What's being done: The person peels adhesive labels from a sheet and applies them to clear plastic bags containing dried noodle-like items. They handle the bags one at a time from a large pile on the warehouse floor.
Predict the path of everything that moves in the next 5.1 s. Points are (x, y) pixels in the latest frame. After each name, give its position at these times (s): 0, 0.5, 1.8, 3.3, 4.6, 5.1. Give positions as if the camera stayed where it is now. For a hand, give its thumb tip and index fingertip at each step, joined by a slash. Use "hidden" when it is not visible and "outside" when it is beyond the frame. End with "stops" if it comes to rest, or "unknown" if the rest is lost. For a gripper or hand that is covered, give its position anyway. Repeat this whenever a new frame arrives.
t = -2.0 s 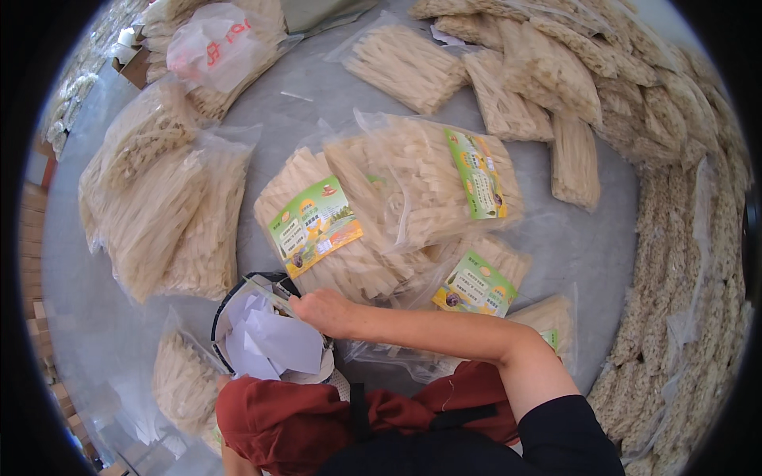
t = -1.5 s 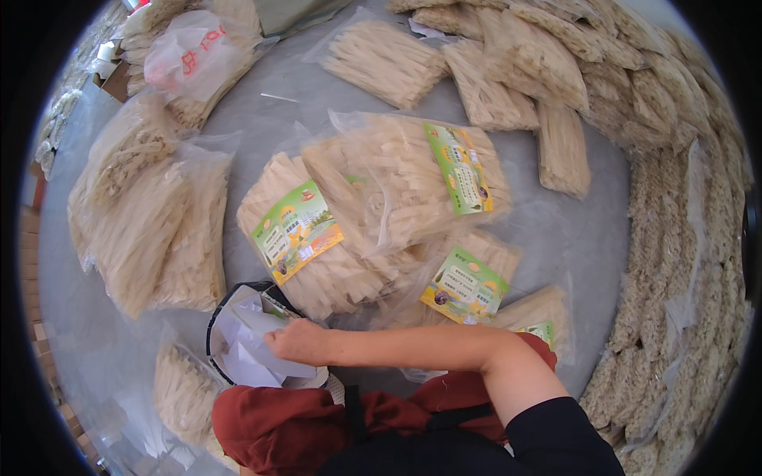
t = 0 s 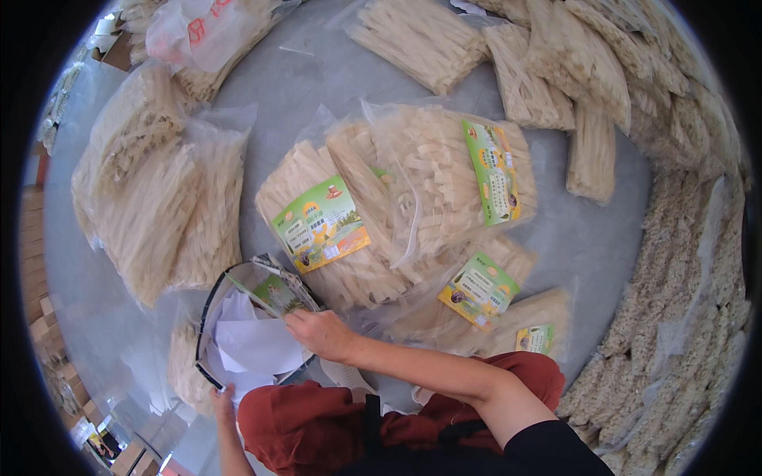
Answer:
black-rimmed tote bag of labels: (258, 327) (226, 342) hidden outside (728, 170) (677, 288)
bunch of white backing sheets: (238, 383) (225, 433) outside outside (708, 399) (638, 451)
green and yellow label: (256, 297) (219, 357) hidden hidden hidden hidden
left hand: (231, 385)/(223, 381) (195, 402)/(186, 396) outside outside (738, 305)/(723, 292) (643, 440)/(607, 453)
right hand: (293, 329)/(296, 324) (267, 430)/(249, 407) unknown

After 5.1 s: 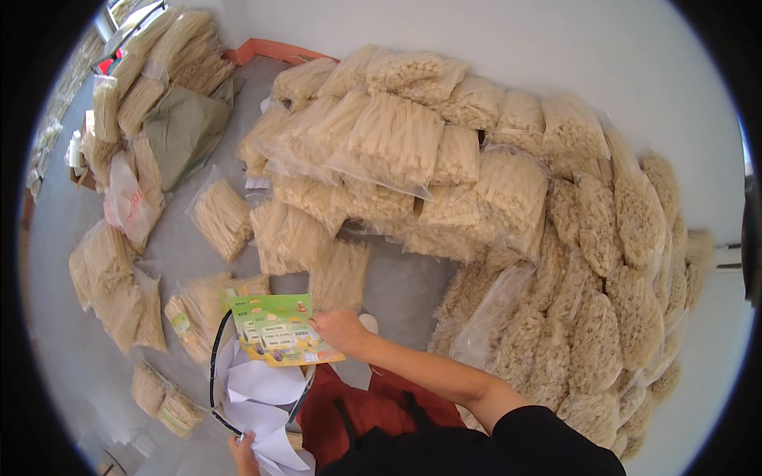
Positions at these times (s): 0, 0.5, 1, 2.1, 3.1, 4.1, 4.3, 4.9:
black-rimmed tote bag of labels: (262, 375) (263, 383) (235, 362) (222, 340) (232, 344) stops
bunch of white backing sheets: (276, 452) (292, 447) (270, 408) (242, 377) (320, 316) (331, 315) stops
green and yellow label: (286, 330) (304, 325) (340, 339) (294, 308) (310, 295) (295, 293) (295, 292) (306, 285)
green and yellow label: hidden (250, 337) (226, 317) (211, 329) (235, 340) stops
left hand: (250, 433)/(238, 429) (265, 433)/(259, 429) (245, 401)/(242, 401) (218, 373)/(213, 369) (307, 288)/(308, 290) (321, 288)/(320, 288) stops
right hand: (311, 324)/(320, 323) (340, 323)/(336, 320) (368, 332)/(366, 330) (308, 295)/(303, 291) (313, 290)/(310, 287) (323, 290)/(325, 286) (325, 289)/(326, 286) (332, 286)/(334, 289)

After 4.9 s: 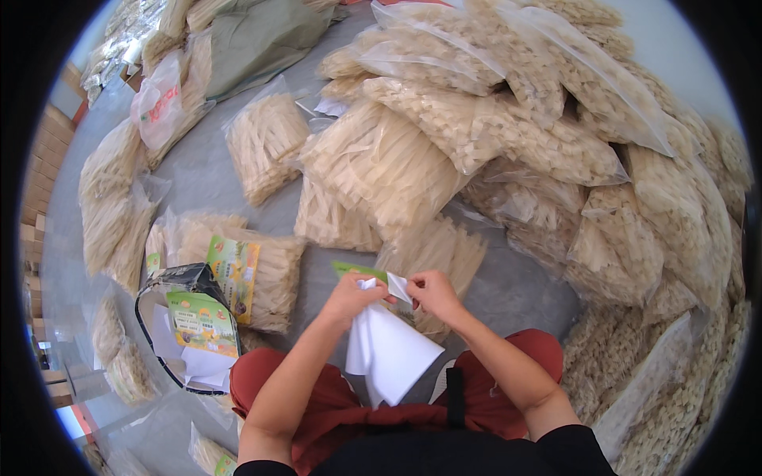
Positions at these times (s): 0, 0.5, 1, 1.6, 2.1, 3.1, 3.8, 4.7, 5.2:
bunch of white backing sheets: (388, 349) (376, 351) (375, 368) (296, 283) (298, 284) (302, 290) (349, 304) (197, 361) (202, 343)
green and yellow label: (360, 273) (366, 264) (355, 287) (432, 289) (432, 275) (424, 284) (379, 346) (363, 347) (350, 348)
green and yellow label: (202, 324) (202, 324) (202, 324) (202, 324) (202, 324) (202, 324) (202, 324) (195, 325) (174, 321)
clear bag of dried noodles: (435, 264) (435, 264) (435, 264) (435, 264) (435, 264) (435, 264) (385, 345) (352, 330) (352, 330)
left hand: (384, 290)/(385, 290) (383, 296)/(387, 294) (353, 271)/(360, 270) (260, 236)/(262, 239) (260, 236)/(261, 244) (277, 250)/(269, 256) (331, 262)/(339, 257) (184, 323)/(192, 283) (172, 296)/(183, 276)
right hand: (410, 288)/(410, 296) (408, 299)/(402, 287) (406, 278)/(403, 267) (456, 290)/(465, 283) (426, 282)/(457, 264) (456, 242)/(477, 228) (417, 285)/(424, 285) (298, 333)/(303, 332) (247, 331)/(247, 331)

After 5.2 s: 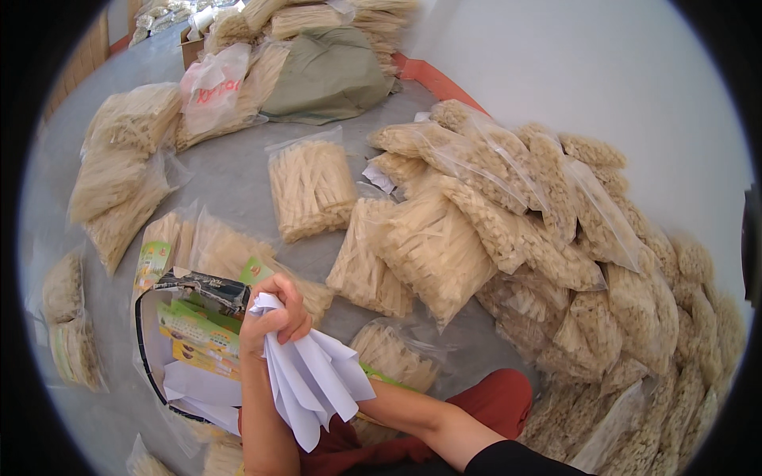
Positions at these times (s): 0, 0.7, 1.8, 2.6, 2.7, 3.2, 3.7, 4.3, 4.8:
bunch of white backing sheets: (307, 371) (347, 374) (342, 339) (343, 329) (344, 332) (340, 337) (351, 278) (391, 386) (369, 377)
green and yellow label: (208, 333) (388, 332) (304, 281) (315, 275) (315, 273) (321, 289) (352, 228) (361, 325) (361, 314)
clear bag of dried noodles: (433, 253) (433, 253) (433, 253) (433, 253) (433, 253) (433, 253) (433, 253) (437, 252) (445, 304)
left hand: (279, 313)/(292, 295) (373, 309)/(373, 305) (328, 273)/(328, 276) (306, 259)/(306, 261) (308, 260)/(308, 262) (309, 265)/(308, 267) (358, 202)/(352, 207) (368, 309)/(362, 311) (355, 301)/(348, 305)
right hand: (287, 365)/(282, 365) (407, 315)/(406, 307) (454, 311)/(457, 312) (439, 306)/(426, 314) (439, 307)/(429, 314) (471, 305)/(461, 312) (503, 219)/(509, 236) (437, 320)/(433, 333) (472, 398)/(477, 399)

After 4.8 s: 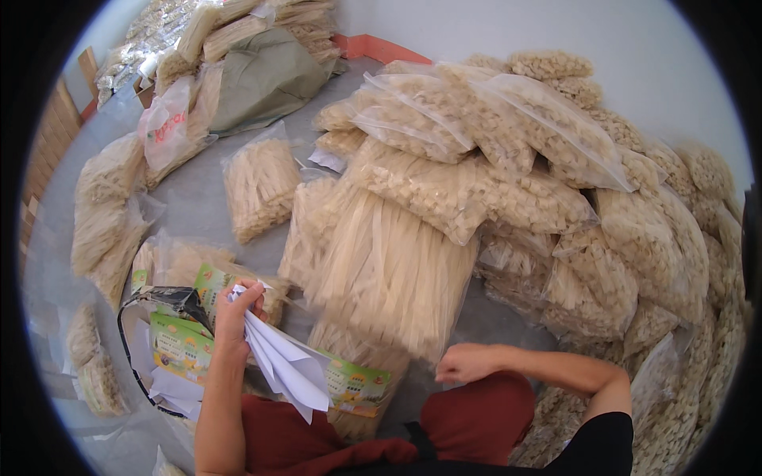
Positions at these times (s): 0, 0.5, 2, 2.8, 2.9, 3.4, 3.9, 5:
bunch of white backing sheets: (286, 363) (301, 360) (345, 390) (325, 387) (328, 389) (334, 397) (309, 373) (308, 335)
green and yellow label: (272, 297) (323, 284) (362, 309) (375, 326) (374, 320) (373, 280) (438, 336) (436, 354)
clear bag of dried noodles: (393, 274) (411, 354) (425, 350) stops
left hand: (257, 285)/(253, 290) (291, 287)/(286, 290) (368, 336)/(365, 338) (350, 331)/(352, 331) (353, 333)/(354, 332) (363, 328)/(365, 326) (336, 318)/(328, 316) (306, 301)/(302, 294)
right hand: (438, 382)/(448, 382) (447, 431)/(451, 429) (376, 340)/(383, 336) (421, 329)/(426, 330) (405, 329)/(405, 316) (411, 295)/(406, 289) (455, 341)/(454, 336) (396, 386)/(373, 364)

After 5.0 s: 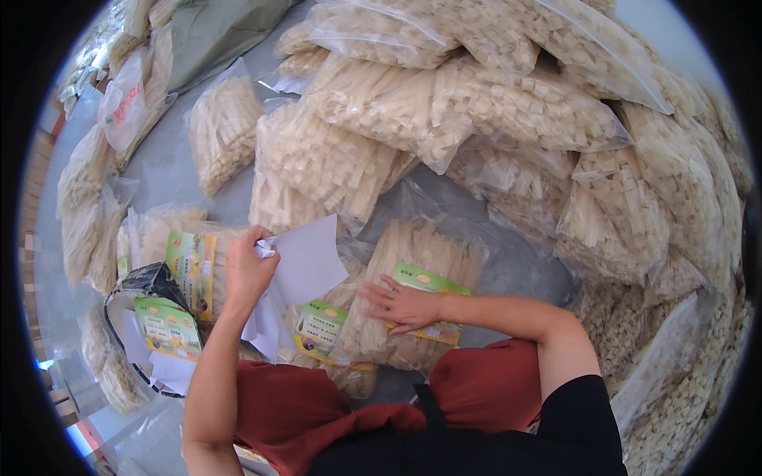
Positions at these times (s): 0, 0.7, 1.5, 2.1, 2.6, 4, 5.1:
bunch of white backing sheets: (280, 292) (267, 308) (284, 329) (255, 304) (259, 276) (226, 333) (233, 366)
green and yellow label: (429, 303) (415, 307) (401, 354) (114, 296) hidden hidden hidden
clear bag of dried noodles: (413, 295) (413, 295) (412, 297) (63, 295) (42, 326) hidden hidden
clear bag of dried noodles: (286, 188) (286, 188) (286, 188) (286, 188) (286, 188) (286, 188) (248, 204)
left hand: (271, 252)/(267, 244) (284, 279)/(285, 268) (313, 307)/(322, 295) (295, 281)/(296, 272) (299, 244)/(301, 239) (212, 309)/(209, 308) (222, 329)/(216, 324)
right hand: (392, 333)/(364, 310) (426, 222)/(434, 197) (467, 238)/(474, 253) unknown

